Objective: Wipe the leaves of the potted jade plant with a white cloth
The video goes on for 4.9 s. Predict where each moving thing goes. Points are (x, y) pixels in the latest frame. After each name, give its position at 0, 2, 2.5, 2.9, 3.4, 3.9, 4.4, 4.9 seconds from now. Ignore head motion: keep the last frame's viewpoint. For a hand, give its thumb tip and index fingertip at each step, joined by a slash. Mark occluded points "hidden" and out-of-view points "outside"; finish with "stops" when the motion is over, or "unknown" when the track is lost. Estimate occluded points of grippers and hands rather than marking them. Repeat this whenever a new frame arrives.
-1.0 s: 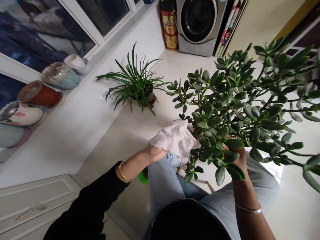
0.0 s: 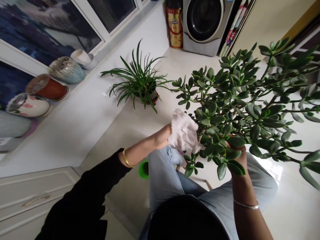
white cloth: (184, 132) (200, 138) (204, 136) (204, 136) (205, 136) (202, 136) (208, 137) (211, 136)
left hand: (185, 124)/(195, 124) (209, 138)/(200, 133) (215, 134)/(213, 135) unknown

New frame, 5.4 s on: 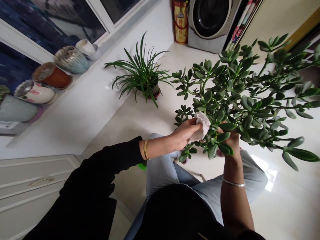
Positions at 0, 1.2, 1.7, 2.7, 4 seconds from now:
white cloth: (201, 127) (215, 124) (214, 122) (207, 92) (214, 119)
potted jade plant: (234, 101) (242, 105) (242, 105) (239, 106) (240, 107)
left hand: (206, 126)/(204, 124) (211, 128)/(216, 128) (210, 124)/(214, 129) (209, 105)/(206, 89) (215, 115)/(217, 123)

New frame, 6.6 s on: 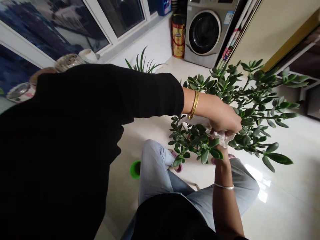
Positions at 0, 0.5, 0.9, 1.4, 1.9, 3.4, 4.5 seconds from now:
white cloth: (216, 135) (216, 135) (215, 135) (216, 104) (203, 122) (209, 128) (215, 125)
left hand: (216, 125)/(215, 136) (205, 128)/(211, 138) (209, 126)/(213, 133) (214, 105)/(224, 105) (203, 124)/(203, 123) (203, 129)/(206, 133) (208, 126)/(208, 128)

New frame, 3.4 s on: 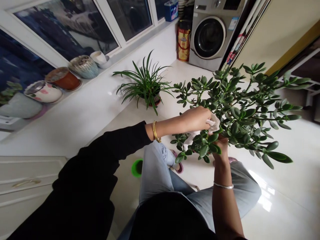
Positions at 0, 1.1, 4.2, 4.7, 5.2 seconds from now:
white cloth: (211, 125) (217, 123) (168, 126) (178, 111) (201, 116)
left hand: (205, 126)/(208, 131) (210, 123)/(211, 126) (173, 118)/(171, 118) (180, 110)/(181, 108) unknown
right hand: (206, 133)/(206, 129) (205, 131)/(207, 130) (205, 139)/(204, 140) unknown

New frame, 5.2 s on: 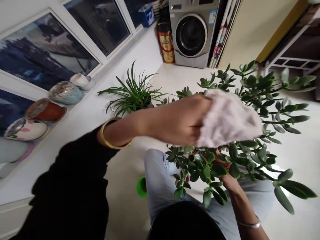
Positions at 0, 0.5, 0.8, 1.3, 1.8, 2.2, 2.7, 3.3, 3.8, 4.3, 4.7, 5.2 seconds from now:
white cloth: (194, 141) (226, 145) (218, 142) (207, 136) (215, 145) (217, 150) (216, 150) (217, 152) (217, 149) (216, 150) (216, 145) (209, 145)
potted jade plant: (231, 137) (238, 132) (237, 133) (234, 132) (234, 131) (233, 130) (232, 130) (232, 130) (232, 130) (233, 130) stops
right hand: (206, 166)/(205, 166) (208, 166)/(205, 168) (204, 166)/(202, 167) (204, 166)/(202, 168) (205, 165)/(202, 166) (206, 165)/(201, 165) (204, 164)/(202, 163) (204, 163)/(204, 164) (205, 161)/(203, 164) (205, 163)/(203, 163) (205, 162)/(203, 162) (204, 162)/(199, 162)

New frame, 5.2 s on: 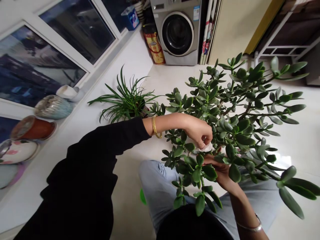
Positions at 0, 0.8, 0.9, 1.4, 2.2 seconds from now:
white cloth: (206, 147) (204, 148) (205, 146) (202, 146) (200, 144)
left hand: (202, 148)/(201, 150) (203, 147)/(201, 152) (204, 144)/(201, 149) (196, 148)/(193, 148) (199, 154)/(195, 149)
right hand: (203, 166)/(198, 167) (203, 166)/(200, 168) (204, 165)/(200, 167) (204, 165)/(201, 166) (204, 162)/(199, 160)

